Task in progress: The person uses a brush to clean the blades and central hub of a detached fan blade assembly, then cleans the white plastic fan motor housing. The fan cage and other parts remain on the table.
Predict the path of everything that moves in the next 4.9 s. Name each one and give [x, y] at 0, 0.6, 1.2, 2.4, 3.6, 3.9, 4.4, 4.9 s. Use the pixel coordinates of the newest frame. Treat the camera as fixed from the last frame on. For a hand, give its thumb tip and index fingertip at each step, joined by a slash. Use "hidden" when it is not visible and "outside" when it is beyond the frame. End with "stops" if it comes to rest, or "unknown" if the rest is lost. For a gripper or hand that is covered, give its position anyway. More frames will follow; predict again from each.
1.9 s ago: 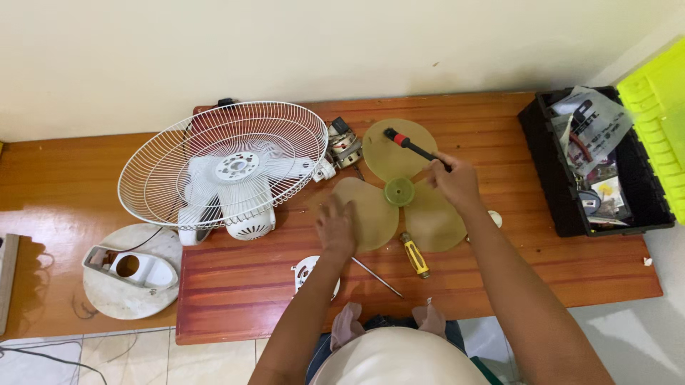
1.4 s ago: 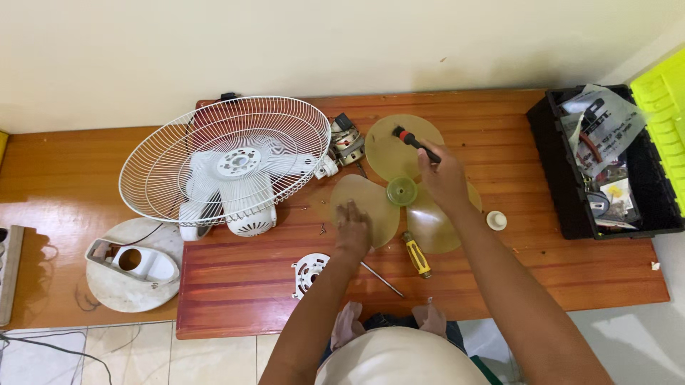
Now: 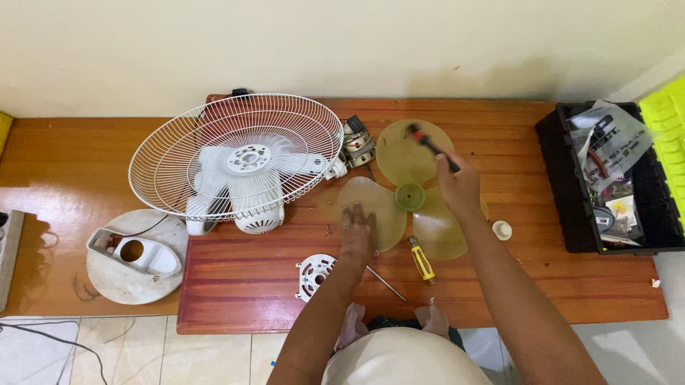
black brush with red collar: [433, 148] [446, 147] [435, 161] [426, 204] [436, 191] [433, 201] [471, 197] [462, 210]
right hand: [438, 158]/[434, 159] [450, 155]/[447, 148] [447, 170]/[442, 168] [431, 204]/[430, 201] [438, 185]/[440, 186] [437, 194]/[440, 201] [476, 188]/[477, 202] [466, 211]/[466, 205]

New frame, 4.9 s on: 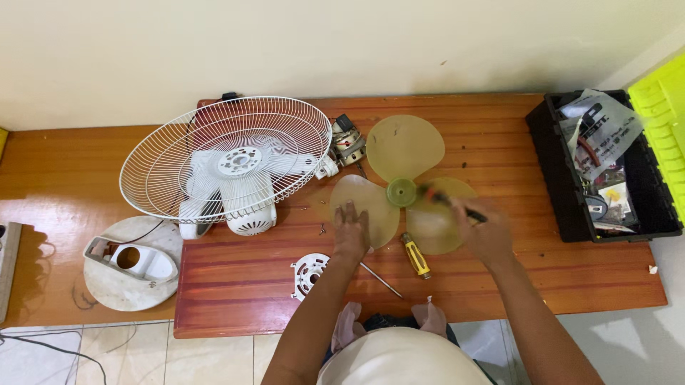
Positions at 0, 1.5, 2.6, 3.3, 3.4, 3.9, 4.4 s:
black brush with red collar: [452, 204] [564, 188] [467, 195] [463, 171] [481, 167] [489, 182] [471, 220]
translucent green three-blade fan propeller: [401, 192] [452, 169] [409, 190] stops
left hand: [371, 250]/[363, 210] [408, 209]/[409, 198] [381, 247]/[394, 211] [378, 256]/[391, 213] stops
right hand: [455, 205]/[455, 198] [600, 213]/[578, 196] [469, 204]/[471, 192] [469, 174]/[467, 169] [480, 169]/[483, 161] [494, 185]/[495, 179] [473, 223]/[471, 219]

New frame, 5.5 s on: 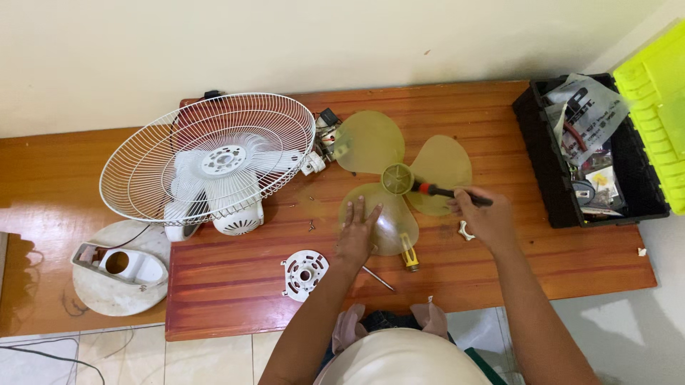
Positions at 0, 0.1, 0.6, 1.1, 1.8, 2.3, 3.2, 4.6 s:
black brush with red collar: [449, 194] [449, 181] [442, 198] [423, 207] [450, 191] [463, 181] [496, 180] [487, 169]
translucent green three-blade fan propeller: [397, 180] [397, 179] [399, 180] [404, 176] [416, 158] [419, 136] [433, 114] [435, 146]
left hand: [371, 250]/[381, 204] [371, 250]/[380, 204] [371, 251]/[354, 207] [358, 228]/[359, 222] [376, 202]/[376, 199] [379, 186]/[379, 180] [387, 182]/[381, 166] [404, 216]/[401, 195]
right hand: [457, 193]/[453, 191] [458, 183]/[452, 183] [466, 202]/[454, 201] [448, 209]/[435, 206] [466, 190]/[454, 191] [485, 174]/[468, 177] [500, 187]/[499, 173] [490, 180]/[491, 166]

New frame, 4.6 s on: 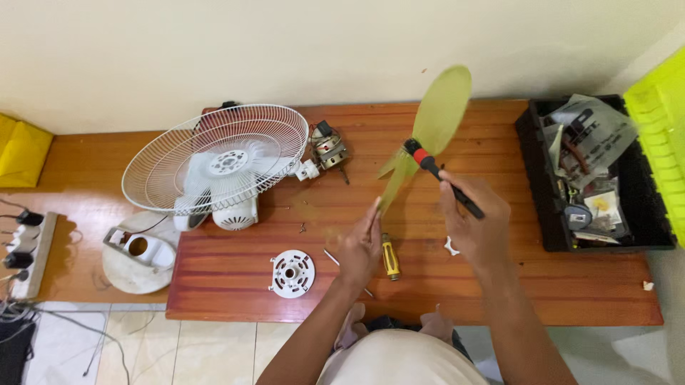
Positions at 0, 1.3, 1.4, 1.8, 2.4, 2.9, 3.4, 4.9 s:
black brush with red collar: [442, 178] [389, 225] [402, 209] [417, 205] [422, 191] [352, 171] [333, 162] [423, 222]
translucent green three-blade fan propeller: [412, 155] [399, 195] stops
left hand: [380, 219]/[377, 199] [341, 195]/[379, 201] [333, 192]/[376, 192] [328, 180]/[368, 174] [387, 201]/[389, 173] [370, 166]/[363, 168] [355, 155]/[346, 148] [319, 286]/[294, 241]
right hand: [445, 188]/[446, 175] [393, 238]/[390, 223] [403, 222]/[400, 206] [426, 208]/[417, 203] [426, 182]/[418, 190] [428, 165]/[384, 164] [416, 175]/[381, 174] [427, 215]/[419, 218]

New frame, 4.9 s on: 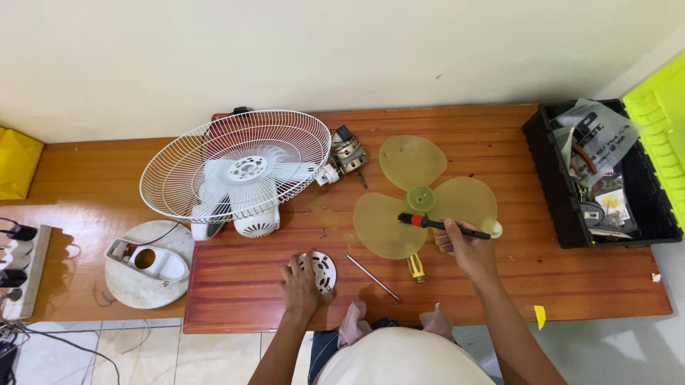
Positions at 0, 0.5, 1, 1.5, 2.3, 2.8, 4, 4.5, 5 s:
black brush with red collar: [443, 226] [445, 203] [434, 203] [402, 202] [418, 172] [432, 177] [443, 180] [455, 168] [445, 176]
round white slotted motor housing cover: [316, 273] [349, 201] [350, 186] [345, 187] [367, 177] [381, 183] [400, 164] [406, 159] [397, 156]
left hand: [335, 296]/[306, 250] [310, 203]/[364, 187] [320, 186]/[365, 178] [325, 184]/[365, 186] [340, 172]/[381, 178] [345, 175]/[386, 176] [354, 165]/[397, 154] [359, 161]/[400, 152] [359, 160]/[390, 151]
right hand: [448, 219]/[437, 222] [454, 209]/[449, 198] [434, 210]/[434, 195] [414, 209]/[406, 196] [419, 170]/[417, 167] [435, 177]/[426, 172] [450, 179]/[441, 170] [462, 170]/[458, 157] [451, 174]/[441, 166]

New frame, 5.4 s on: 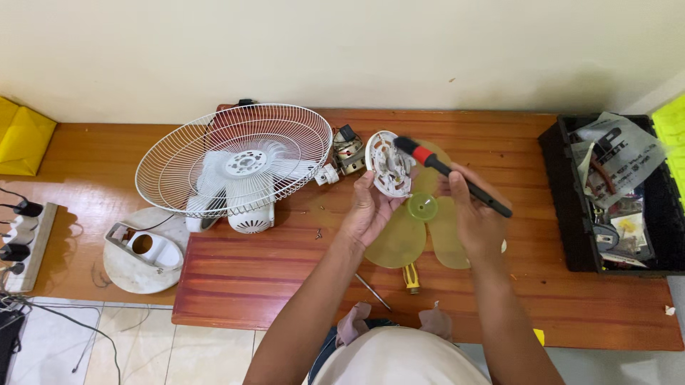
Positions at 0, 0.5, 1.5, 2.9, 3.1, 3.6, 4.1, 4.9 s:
black brush with red collar: [452, 176] [444, 184] [441, 170] [441, 174] [453, 172] [441, 173] [434, 177] [436, 182]
round white slotted motor housing cover: [390, 165] [390, 171] [387, 166] [385, 163] [380, 161] [377, 161] [380, 166] [372, 161]
left hand: [369, 167]/[396, 156] [373, 174]/[391, 167] [384, 175]/[376, 173] [381, 176]/[370, 174] [378, 175]/[367, 174] [379, 176]/[364, 169] [374, 172]/[372, 166] [375, 173]/[360, 166]
right hand: [454, 177]/[452, 165] [447, 182]/[441, 174] [444, 170]/[441, 160] [444, 174]/[440, 163] [453, 171]/[453, 160] [443, 171]/[441, 162] [435, 177]/[436, 165] [438, 179]/[434, 169]

